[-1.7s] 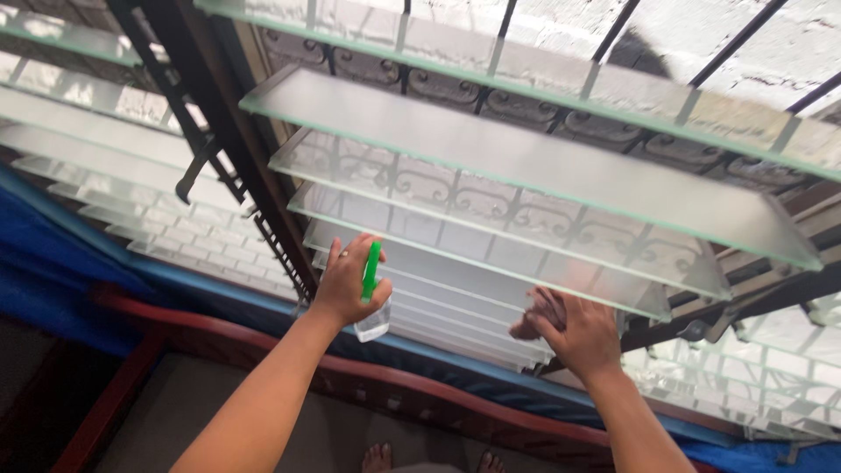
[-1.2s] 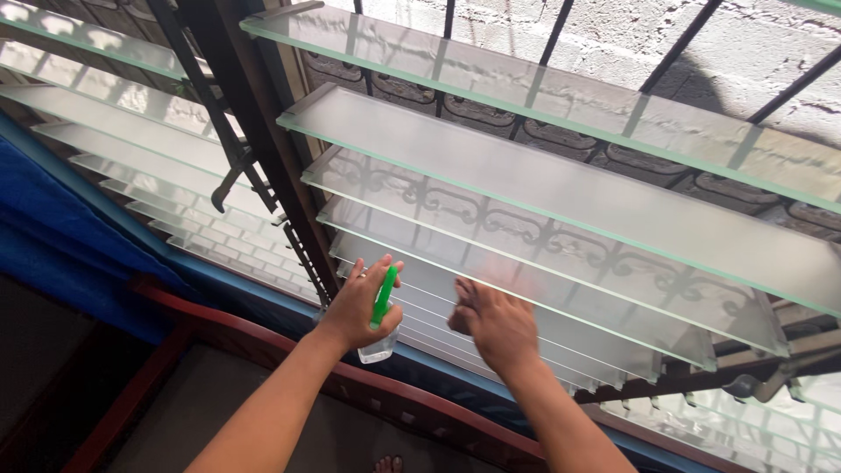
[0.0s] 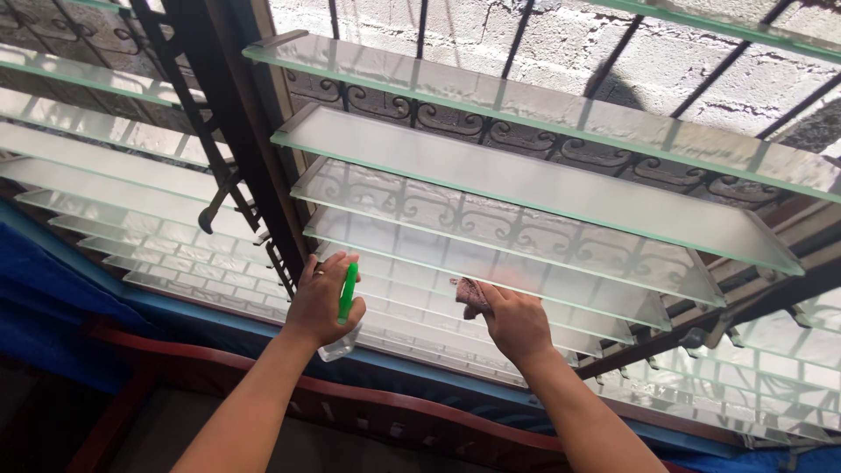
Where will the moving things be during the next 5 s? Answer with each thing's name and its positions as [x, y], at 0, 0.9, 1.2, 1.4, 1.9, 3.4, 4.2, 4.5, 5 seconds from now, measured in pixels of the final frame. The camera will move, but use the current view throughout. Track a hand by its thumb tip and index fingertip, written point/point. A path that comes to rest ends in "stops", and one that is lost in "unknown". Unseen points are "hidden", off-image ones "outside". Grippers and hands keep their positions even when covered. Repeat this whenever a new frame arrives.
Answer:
clear spray bottle with green trigger: [343, 313] [321, 306] [320, 310] [315, 314] [317, 316] [324, 316] [323, 315] [295, 318] [300, 334]
small pinkish-brown cloth: [472, 294] [430, 290] [382, 278] [387, 280] [385, 277] [405, 286] [397, 284] [328, 267] [375, 275]
left hand: [358, 299]/[354, 257] [336, 289]/[339, 259] [339, 287]/[337, 267] [334, 285]/[331, 267] [337, 283]/[335, 269] [344, 277]/[339, 264] [341, 279]/[334, 264] [306, 301]/[296, 261] [311, 308]/[309, 288]
right hand: [480, 305]/[476, 281] [434, 299]/[432, 272] [372, 279]/[385, 267] [380, 289]/[385, 266] [389, 288]/[382, 268] [407, 301]/[409, 272] [400, 298]/[400, 268] [335, 282]/[335, 253] [385, 292]/[381, 262]

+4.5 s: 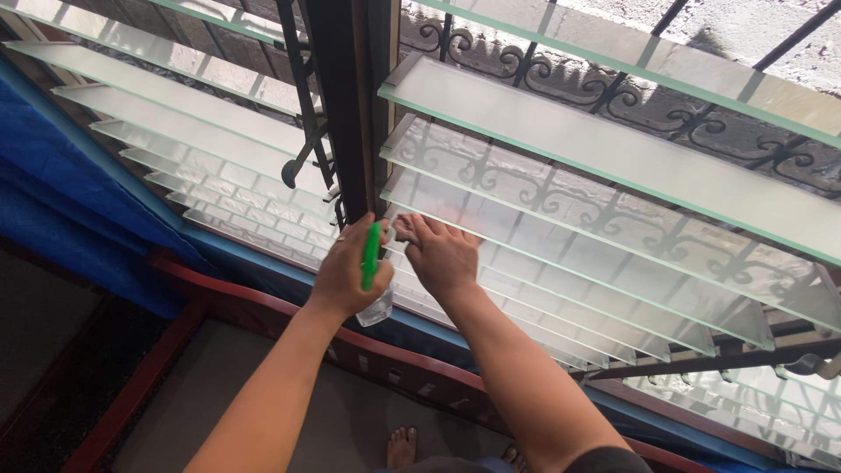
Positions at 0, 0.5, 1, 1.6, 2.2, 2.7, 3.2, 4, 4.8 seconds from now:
clear spray bottle with green trigger: [373, 277] [375, 293] [343, 330] [380, 319] [472, 315] [472, 315] [441, 348] [377, 299] [364, 312]
small pinkish-brown cloth: [405, 229] [454, 245] [396, 223] [476, 252] [655, 328] [552, 278] [550, 265] [527, 266] [495, 256]
linked set of frosted glass louver slats: [506, 296] [512, 294] [511, 302] [510, 293] [518, 299] [538, 296] [531, 293] [492, 289] [498, 293]
left hand: [386, 262]/[381, 219] [389, 269]/[388, 248] [359, 302]/[354, 285] [398, 295]/[395, 279] [490, 303]/[494, 279] [487, 301]/[484, 278] [454, 326]/[446, 303] [392, 287]/[388, 263] [380, 301]/[382, 278]
right hand: [410, 245]/[413, 215] [462, 264]/[461, 232] [397, 234]/[401, 208] [477, 264]/[480, 236] [666, 340]/[655, 307] [554, 277]/[545, 271] [540, 262]/[537, 260] [516, 261]/[509, 259] [504, 252]/[515, 252]

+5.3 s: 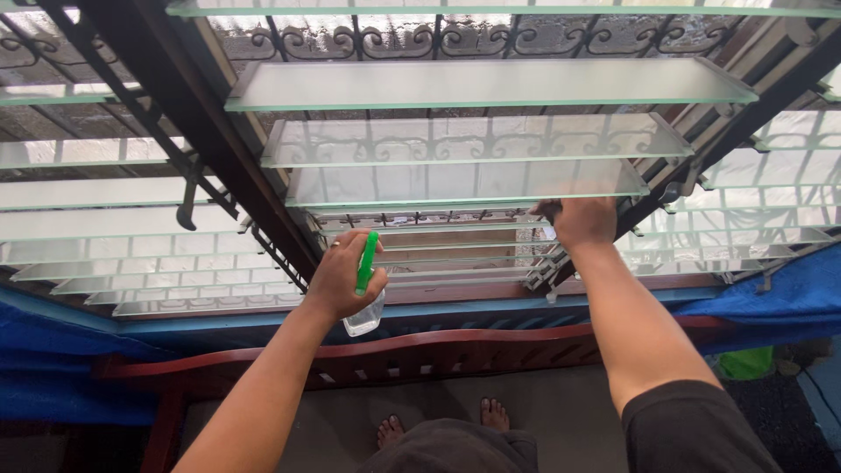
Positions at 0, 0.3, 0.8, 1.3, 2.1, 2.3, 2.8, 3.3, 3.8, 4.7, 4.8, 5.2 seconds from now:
clear spray bottle with green trigger: [364, 286] [377, 270] [378, 271] [370, 280] [369, 281] [370, 282] [368, 281] [355, 283] [299, 333] [393, 277] stops
small pinkish-brown cloth: [547, 210] [546, 224] [534, 224] [450, 220] [536, 220] [467, 231] [546, 226] [480, 217] [325, 232] [536, 232] [540, 228] [534, 220]
linked set of frosted glass louver slats: [447, 244] [454, 251] [448, 251] [444, 250] [452, 255] [450, 254] [446, 256] [440, 257] [464, 252] [449, 249] stops
left hand: [381, 273]/[376, 250] [391, 259]/[383, 236] [389, 256]/[379, 233] [380, 263]/[380, 229] [382, 263]/[378, 228] [383, 262]/[378, 229] [382, 259]/[377, 228] [365, 269]/[353, 230] [314, 316]/[303, 282] [410, 260]/[411, 220] [410, 263]/[410, 232] [410, 266]/[405, 249]
right hand: [541, 202]/[549, 190] [549, 237]/[554, 210] [533, 190]/[531, 181] [420, 186]/[424, 177] [509, 176]/[508, 170] [449, 195]/[460, 189] [534, 183]/[538, 182] [452, 178]/[456, 169] [316, 217]/[315, 210] [534, 220]/[539, 198] [537, 209]/[541, 187] [533, 199]/[537, 185]

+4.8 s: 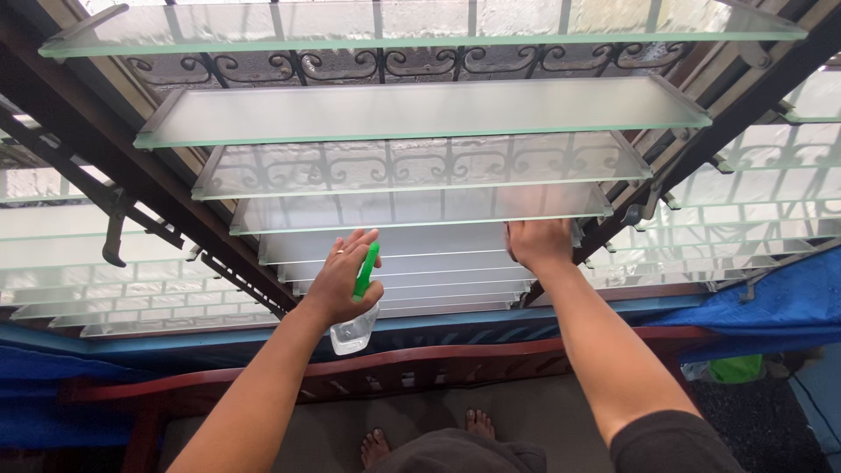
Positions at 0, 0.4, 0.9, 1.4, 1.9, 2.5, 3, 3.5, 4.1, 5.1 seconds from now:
clear spray bottle with green trigger: [357, 301] [356, 302] [357, 298] [359, 297] [350, 299] [326, 280] stops
small pinkish-brown cloth: [510, 242] [504, 234] [510, 237] [492, 238] [470, 239] [476, 228] [443, 227] [430, 231] [541, 226] [469, 244]
left hand: [374, 282]/[374, 250] [375, 285]/[371, 268] [373, 279]/[369, 237] [371, 274]/[368, 242] [363, 274]/[362, 246] [346, 259]/[341, 238] [343, 259]/[343, 240] [351, 258]/[347, 239] [346, 257]/[344, 239] [342, 271]/[339, 249]
right hand: [505, 223]/[509, 200] [501, 213]/[507, 198] [512, 213]/[517, 208] [482, 194]/[480, 182] [480, 239]/[475, 223] [462, 224]/[466, 198] [424, 220]/[445, 210] [417, 221]/[437, 215] [532, 217]/[532, 204] [481, 242]/[467, 238]

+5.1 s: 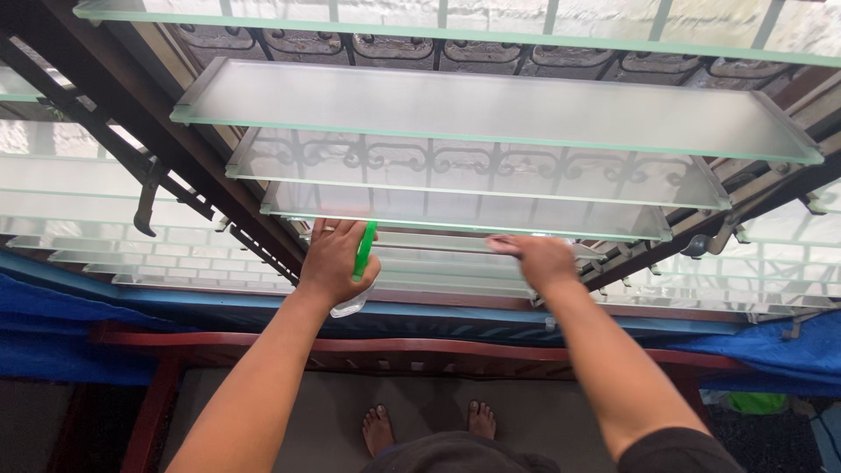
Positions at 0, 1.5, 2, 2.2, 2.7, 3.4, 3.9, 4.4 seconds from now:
clear spray bottle with green trigger: [357, 269] [353, 281] [358, 282] [361, 281] [365, 285] [337, 289] [293, 300] [293, 280]
small pinkish-brown cloth: [503, 246] [495, 250] [542, 264] [531, 265] [454, 265] [455, 250] [345, 245] [486, 254]
linked set of frosted glass louver slats: [440, 260] [446, 259] [450, 257] [443, 258] [440, 258] [436, 262] [457, 270] [429, 261]
left hand: [373, 258]/[372, 236] [372, 265]/[374, 243] [375, 267]/[376, 246] [376, 265]/[376, 246] [379, 267]/[377, 247] [352, 277]/[350, 254] [310, 290]/[309, 267] [313, 271]/[314, 237]
right hand: [517, 246]/[502, 239] [518, 269]/[496, 245] [537, 236]/[539, 244] [523, 246]/[527, 243] [453, 251]/[455, 248] [472, 254]/[461, 243] [369, 248]/[351, 232] [498, 259]/[493, 249]

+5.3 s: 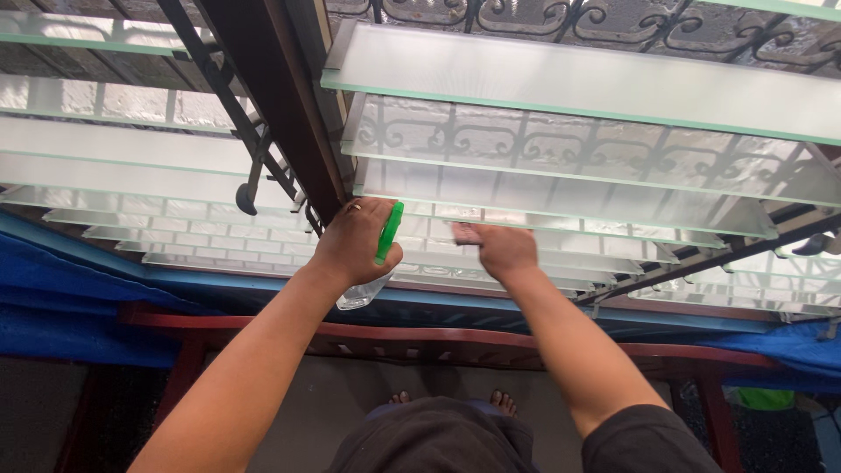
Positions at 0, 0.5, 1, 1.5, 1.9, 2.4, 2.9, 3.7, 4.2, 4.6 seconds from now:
clear spray bottle with green trigger: [376, 259] [400, 255] [399, 257] [397, 259] [397, 262] [397, 263] [395, 262] stops
small pinkish-brown cloth: [465, 234] [582, 239] [458, 234] [568, 239] [507, 242] [502, 238] [574, 247] [444, 233] [488, 237] [612, 244]
left hand: [394, 246]/[392, 210] [418, 243]/[412, 204] [423, 245]/[416, 208] [418, 244]/[414, 220] [416, 245]/[412, 223] [418, 244]/[413, 222] [414, 245]/[410, 222] [412, 256]/[409, 216] stops
right hand: [485, 237]/[468, 223] [594, 245]/[585, 231] [482, 239]/[462, 220] [577, 246]/[573, 232] [526, 244]/[505, 224] [519, 245]/[513, 231] [591, 258]/[578, 229] [423, 209]/[428, 191] [471, 200]/[475, 187] [591, 205]/[594, 199]

